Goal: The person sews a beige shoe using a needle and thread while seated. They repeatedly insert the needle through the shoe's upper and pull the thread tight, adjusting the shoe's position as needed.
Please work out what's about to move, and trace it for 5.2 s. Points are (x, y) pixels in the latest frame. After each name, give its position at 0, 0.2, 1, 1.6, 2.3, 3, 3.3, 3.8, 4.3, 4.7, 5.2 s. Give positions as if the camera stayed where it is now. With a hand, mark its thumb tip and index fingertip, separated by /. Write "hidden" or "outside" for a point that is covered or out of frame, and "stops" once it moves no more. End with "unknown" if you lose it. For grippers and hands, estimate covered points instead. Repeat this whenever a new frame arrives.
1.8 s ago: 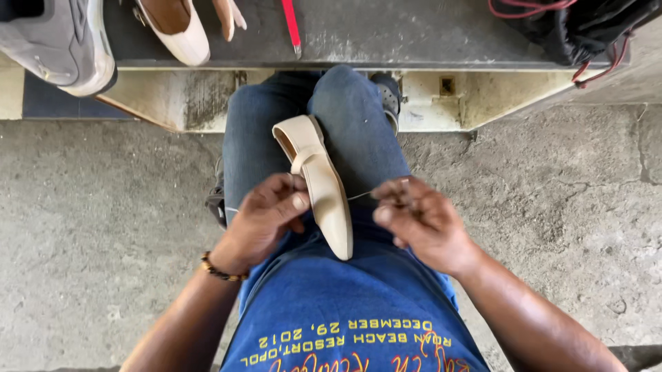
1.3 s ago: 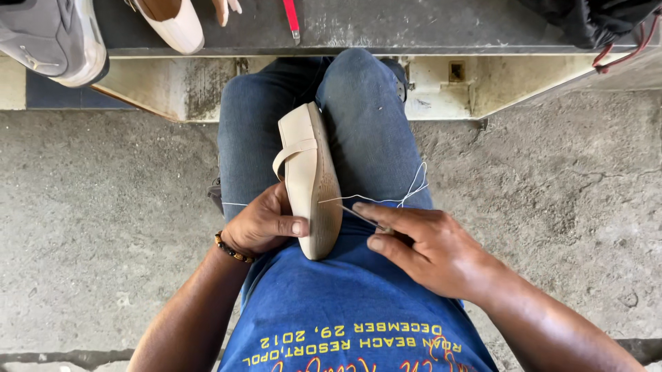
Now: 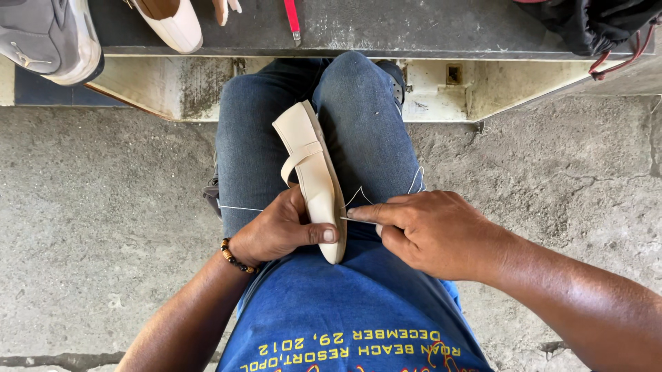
beige strap shoe: (313, 181) (313, 180) (312, 177) (334, 186) (338, 185) (323, 188) (322, 187) (326, 188) (319, 174) (320, 184) (319, 183)
stitching awl needle: (364, 221) (363, 223) (349, 221) (390, 201) (386, 202) (375, 194) (422, 183) (368, 199) (348, 227) (365, 202) (370, 211)
white thread: (360, 189) (360, 189) (360, 189) (310, 203) (387, 184) (376, 195) (395, 209) (285, 185) (370, 198) (356, 202) (357, 208)
left hand: (333, 236)/(335, 212) (331, 232)/(334, 213) (339, 232)/(337, 221) (272, 211)/(268, 193) (332, 196)/(349, 191) (314, 213)/(319, 212) (324, 212)/(314, 214) (182, 155)/(190, 152) (316, 203)/(313, 170) (293, 215)/(313, 173) (293, 217)/(312, 173)
right hand: (384, 227)/(351, 217) (383, 230)/(352, 219) (354, 221)/(334, 221) (398, 203)/(384, 197) (392, 202)/(383, 206) (360, 226)/(376, 205) (401, 209)/(404, 209) (348, 245)/(368, 201) (333, 247)/(328, 223) (373, 208)/(364, 197) (384, 215)/(374, 211)

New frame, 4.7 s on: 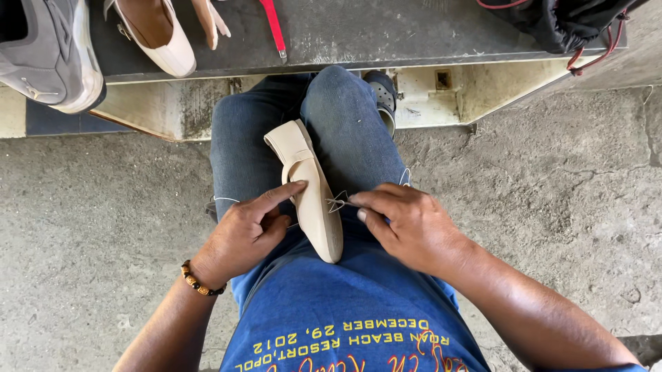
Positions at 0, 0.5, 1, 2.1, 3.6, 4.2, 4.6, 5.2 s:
stitching awl needle: (353, 205) (358, 213) (628, 208) (332, 212) (348, 232) (357, 237) (344, 234) (372, 212)
white thread: (337, 203) (340, 209) (423, 166) (285, 209) (355, 213) (355, 213) (355, 213) (359, 204)
left hand: (287, 222)/(303, 181) (286, 225)/(302, 181) (281, 226)/(304, 185) (266, 206)/(248, 220) (312, 249)/(320, 217) (331, 250)/(333, 226) (336, 249)/(335, 227) (301, 209)/(288, 199)
right hand: (361, 210)/(352, 200) (371, 216)/(362, 213) outside/(596, 177) (317, 228)/(347, 224) (362, 240)/(337, 224) (380, 242)/(345, 230) (368, 244)/(341, 236) (384, 211)/(368, 209)

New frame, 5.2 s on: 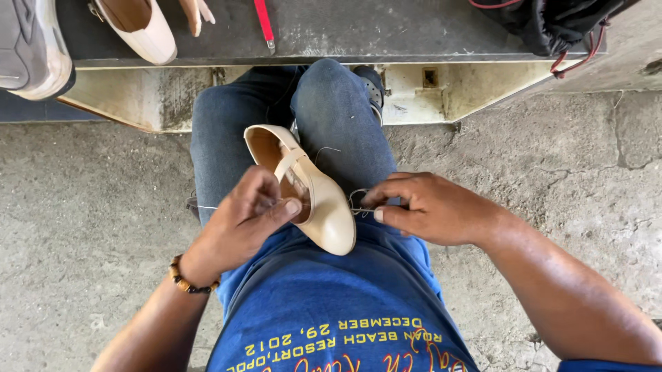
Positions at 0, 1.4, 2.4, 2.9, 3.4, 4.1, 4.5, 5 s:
stitching awl needle: (367, 211) (385, 203) (341, 222) (350, 210) (358, 221) stops
white thread: (357, 203) (365, 201) (276, 207) (343, 211) (346, 219) (348, 214) (345, 212) (342, 211)
left hand: (295, 207)/(281, 197) (322, 224)/(331, 218) (219, 190)/(210, 169) (301, 216)/(314, 187) (295, 223)/(314, 183) stops
right hand: (380, 210)/(363, 207) (365, 218)/(414, 221) (331, 254)/(350, 241) (365, 220)/(357, 209) (371, 226)/(357, 218) (377, 222)/(368, 219) (371, 222)/(360, 217) (366, 227)/(356, 219)

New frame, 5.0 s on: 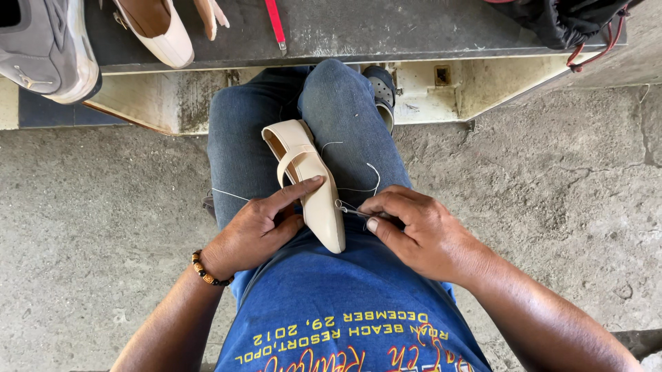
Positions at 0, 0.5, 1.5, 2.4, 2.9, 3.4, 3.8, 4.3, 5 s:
stitching awl needle: (362, 214) (363, 207) (361, 218) (397, 197) (332, 201) (414, 164) (362, 224) (351, 232) (353, 229)
white thread: (344, 204) (344, 203) (357, 194) (357, 199) (331, 200) (354, 183) (360, 185) stops
left hand: (303, 219)/(321, 176) (303, 220)/(322, 177) (303, 219)/(323, 176) (226, 218)/(223, 233) (293, 205)/(281, 208) (291, 189)/(300, 186) (319, 246)/(327, 218) (316, 246)/(323, 218) (309, 247)/(317, 216)
right hand: (369, 221)/(359, 213) (376, 212)/(367, 205) (378, 218)/(366, 213) (380, 212)/(341, 189) (310, 229)/(348, 214) (393, 185)/(401, 163) (381, 240)/(363, 223) (369, 244)/(346, 227) (372, 241)/(348, 223)

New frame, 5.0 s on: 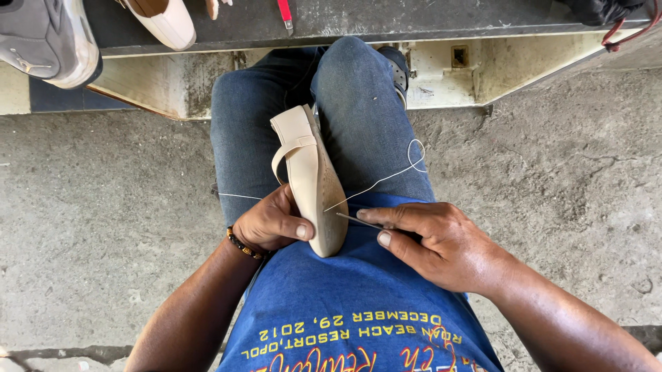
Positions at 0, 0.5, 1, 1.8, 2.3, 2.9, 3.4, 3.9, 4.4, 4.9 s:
beige strap shoe: (310, 180) (312, 180) (317, 179) (315, 170) (333, 170) (335, 173) (325, 175) (324, 172) (323, 173) (315, 173)
stitching awl needle: (362, 221) (348, 226) (367, 229) (357, 223) (398, 187) (398, 198) (389, 208) (386, 207) (389, 161) (380, 186)
white thread: (375, 184) (375, 184) (375, 184) (375, 184) (309, 181) (399, 171) (401, 175) (401, 178) (378, 179) (365, 176)
left hand: (316, 238)/(325, 206) (310, 240)/(321, 206) (336, 238)/(343, 221) (347, 235)/(344, 215) (269, 187)/(273, 181) (335, 189)/(345, 189) (343, 210)/(355, 201) (326, 208)/(343, 200) (317, 179)/(312, 189) (278, 167)/(256, 183)
right hand: (382, 234)/(357, 215) (369, 238)/(345, 220) (397, 241)/(357, 219) (368, 231)/(346, 224) (416, 190)/(391, 182) (408, 199)/(390, 193) (401, 214)/(389, 208) (374, 213)/(414, 216) (392, 169)/(388, 198) (354, 207)/(367, 204)

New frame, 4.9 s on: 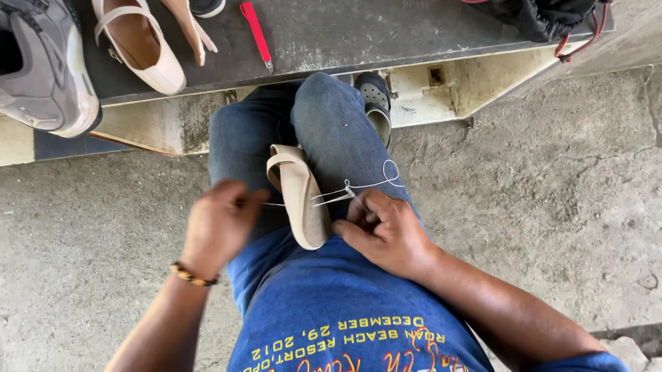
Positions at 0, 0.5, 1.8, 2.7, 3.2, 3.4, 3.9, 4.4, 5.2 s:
beige strap shoe: (301, 196) (305, 196) (304, 193) (312, 192) (313, 192) (314, 192) (316, 190) (308, 192) (307, 200)
stitching awl needle: (360, 204) (337, 196) hidden (341, 192) (363, 196) (401, 165) (385, 174) (375, 219) (357, 242)
white thread: (336, 195) (316, 198) (336, 194) (299, 200) (280, 199) (278, 235) (360, 194) stops
left hand: (267, 194)/(247, 211) (280, 229)/(268, 188) (243, 225)/(244, 228) (291, 199)/(274, 205) (262, 200)/(258, 198) (239, 202)/(226, 196) (312, 195)/(317, 195) (314, 230)/(330, 217) (316, 252)/(331, 230)
right hand: (338, 226)/(350, 221) (349, 203)/(337, 193) (417, 207)/(421, 228) (322, 220)/(361, 210) (344, 210)/(353, 200) (385, 168)/(383, 163) (359, 184)/(362, 175) (391, 238)/(366, 213) (374, 254)/(350, 233)

